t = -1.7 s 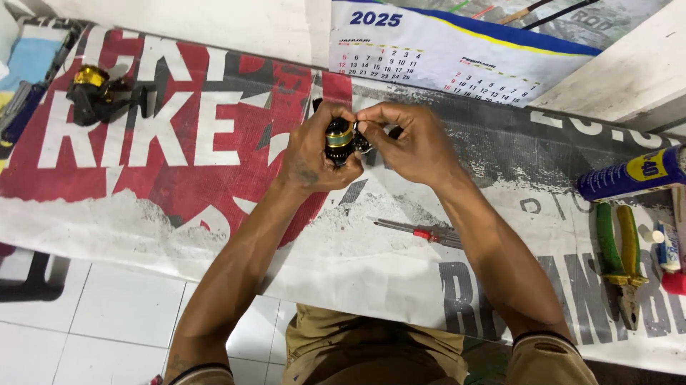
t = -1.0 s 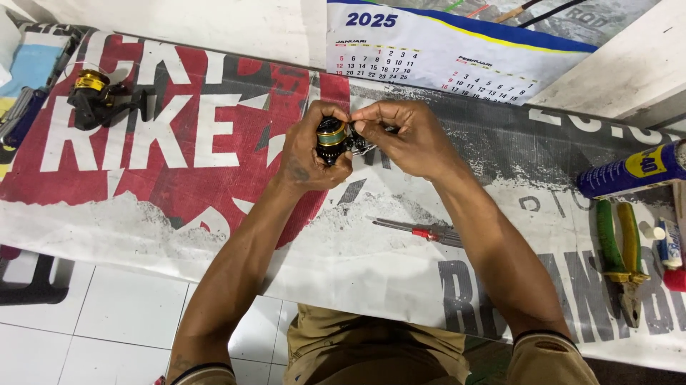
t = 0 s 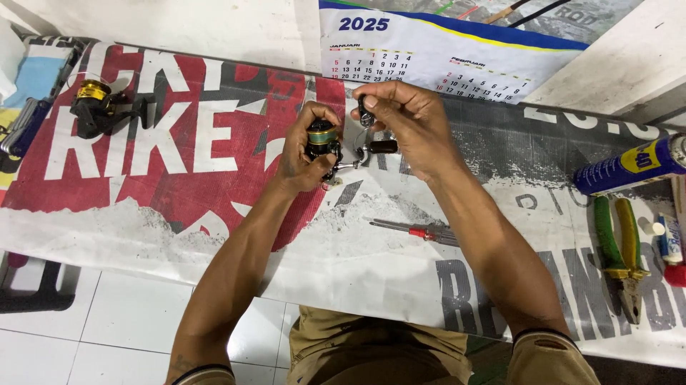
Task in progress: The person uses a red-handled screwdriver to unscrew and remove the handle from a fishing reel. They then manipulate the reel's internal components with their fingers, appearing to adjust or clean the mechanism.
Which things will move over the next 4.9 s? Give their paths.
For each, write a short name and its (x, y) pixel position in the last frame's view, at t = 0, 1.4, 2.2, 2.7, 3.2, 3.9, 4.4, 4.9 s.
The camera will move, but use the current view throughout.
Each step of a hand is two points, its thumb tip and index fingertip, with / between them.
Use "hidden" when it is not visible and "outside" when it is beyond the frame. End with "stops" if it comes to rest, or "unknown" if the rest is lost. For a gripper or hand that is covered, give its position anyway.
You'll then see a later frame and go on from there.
black fishing reel with green line: (324, 144) (277, 118) stops
small black reel cover piece: (366, 111) (335, 150) (329, 166) (326, 182) (327, 174) (325, 174) stops
left hand: (336, 157)/(336, 124) (266, 112)/(267, 90) (272, 113)/(275, 92) (275, 114)/(277, 93) (277, 119)/(282, 93) stops
right hand: (364, 101)/(356, 90) (339, 144)/(331, 141) (330, 160)/(324, 158) (331, 176)/(321, 176) (331, 170)/(322, 166) (325, 169)/(314, 163) (334, 182)/(328, 176) (331, 176)/(322, 177)

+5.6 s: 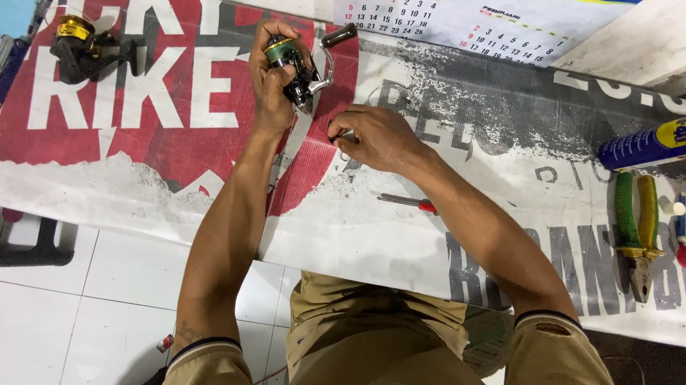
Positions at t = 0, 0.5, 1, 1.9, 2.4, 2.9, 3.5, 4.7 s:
black fishing reel with green line: (294, 72) (295, 76) (304, 83) (300, 85) (307, 89) (315, 92) stops
left hand: (292, 66)/(294, 39) (291, 74)/(296, 42) (304, 79)/(310, 52) (289, 72)/(305, 56) (296, 80)/(314, 63) (311, 86)/(323, 68) stops
right hand: (339, 139)/(335, 142) (338, 144)/(333, 136) (336, 144)/(333, 135) (332, 133)/(341, 117) (327, 110)/(348, 59) (326, 107)/(336, 72) (337, 106)/(340, 81) (333, 103)/(331, 93)

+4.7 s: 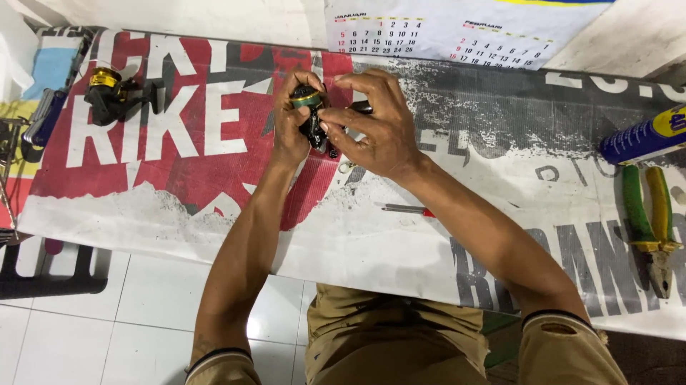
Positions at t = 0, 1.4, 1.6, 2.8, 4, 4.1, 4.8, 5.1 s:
black fishing reel with green line: (311, 114) (315, 115) (313, 113) (316, 110) (318, 112) (318, 110) (292, 94) (294, 96)
left hand: (303, 106)/(318, 91) (312, 106)/(322, 89) (309, 107)/(320, 90) (321, 111)/(314, 79) (336, 123)/(327, 86) (337, 122)/(326, 85) (287, 86)/(287, 68) (285, 85)/(286, 70)
right hand: (327, 121)/(323, 113) (336, 116)/(331, 109) (342, 118)/(331, 94) (341, 126)/(333, 112) (344, 122)/(336, 115) (345, 118)/(336, 112) (359, 157)/(342, 137) (363, 164)/(353, 155)

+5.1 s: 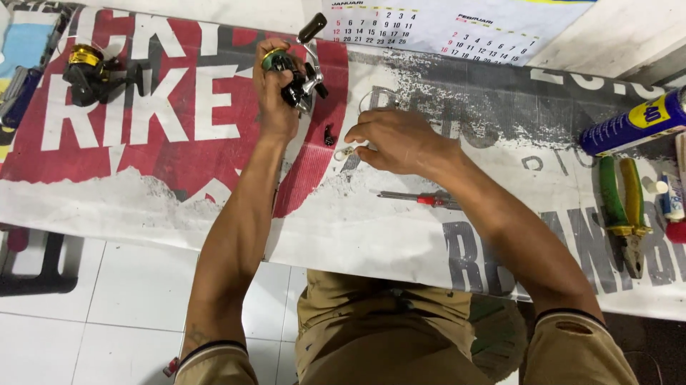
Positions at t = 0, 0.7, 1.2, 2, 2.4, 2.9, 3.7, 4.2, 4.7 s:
left hand: (285, 67)/(285, 52) (283, 64)/(278, 44) (286, 67)/(281, 45) (286, 65)/(281, 46) (284, 64)/(279, 46) (286, 66)/(282, 47) (301, 69)/(291, 44) (308, 81)/(305, 47) (299, 70)/(295, 44)
right hand: (361, 151)/(350, 142) (336, 143)/(323, 135) (345, 140)/(330, 130) (344, 140)/(329, 132) (340, 142)/(322, 137) (351, 126)/(335, 115) (341, 144)/(326, 130) (338, 138)/(328, 128) (342, 148)/(328, 140)

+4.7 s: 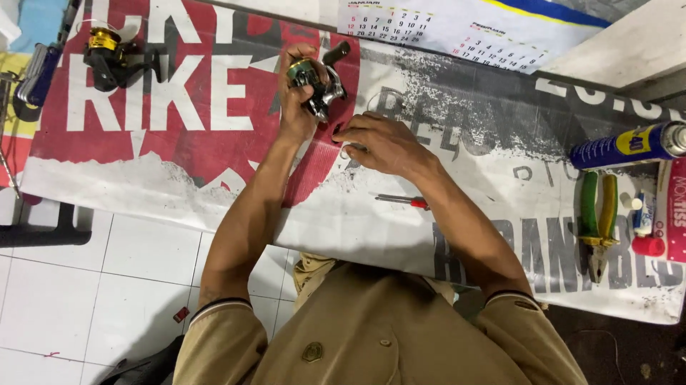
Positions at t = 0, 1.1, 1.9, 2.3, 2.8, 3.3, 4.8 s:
small black reel cover piece: (338, 133) (334, 138) (337, 138) (338, 139) (337, 139) (337, 139) (330, 113)
left hand: (313, 86)/(311, 56) (308, 84)/(307, 53) (316, 88)/(312, 56) (314, 89)/(313, 56) (315, 88)/(311, 55) (313, 87)/(310, 54) (309, 86)/(296, 45)
right hand: (347, 149)/(334, 139) (344, 157)/(335, 143) (347, 144)/(333, 132) (348, 144)/(333, 136) (343, 142)/(331, 137) (343, 139)/(329, 137) (339, 109)/(329, 104)

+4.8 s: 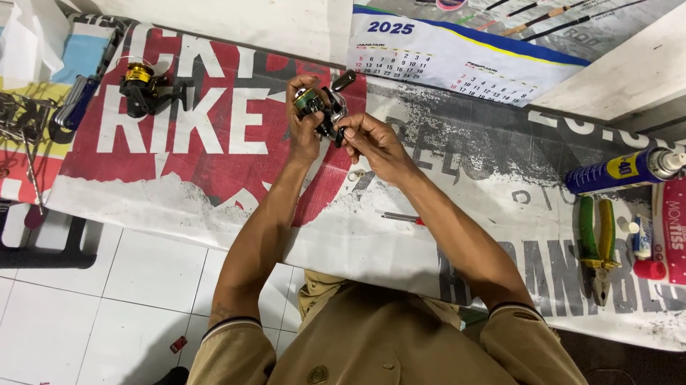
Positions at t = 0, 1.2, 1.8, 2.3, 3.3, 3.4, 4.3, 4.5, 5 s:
black fishing reel with green line: (318, 109) (318, 111) (318, 112) (320, 112) (303, 104) stops
small black reel cover piece: (340, 136) (335, 134) (333, 132) (338, 136) (340, 150) (339, 152) (344, 157) stops
left hand: (322, 111)/(311, 77) (326, 112)/(312, 78) (331, 115)/(316, 82) (339, 118)/(319, 85) (311, 103)/(293, 81) (313, 102)/(295, 80) (319, 107)/(301, 83) (320, 108)/(302, 84) (318, 112)/(303, 85)
right hand: (348, 132)/(338, 128) (347, 136)/(338, 128) (343, 131)/(337, 123) (344, 133)/(340, 127) (345, 154)/(337, 148) (345, 155)/(336, 150) (355, 158)/(336, 156) (360, 155)/(336, 153) (349, 161)/(336, 159)

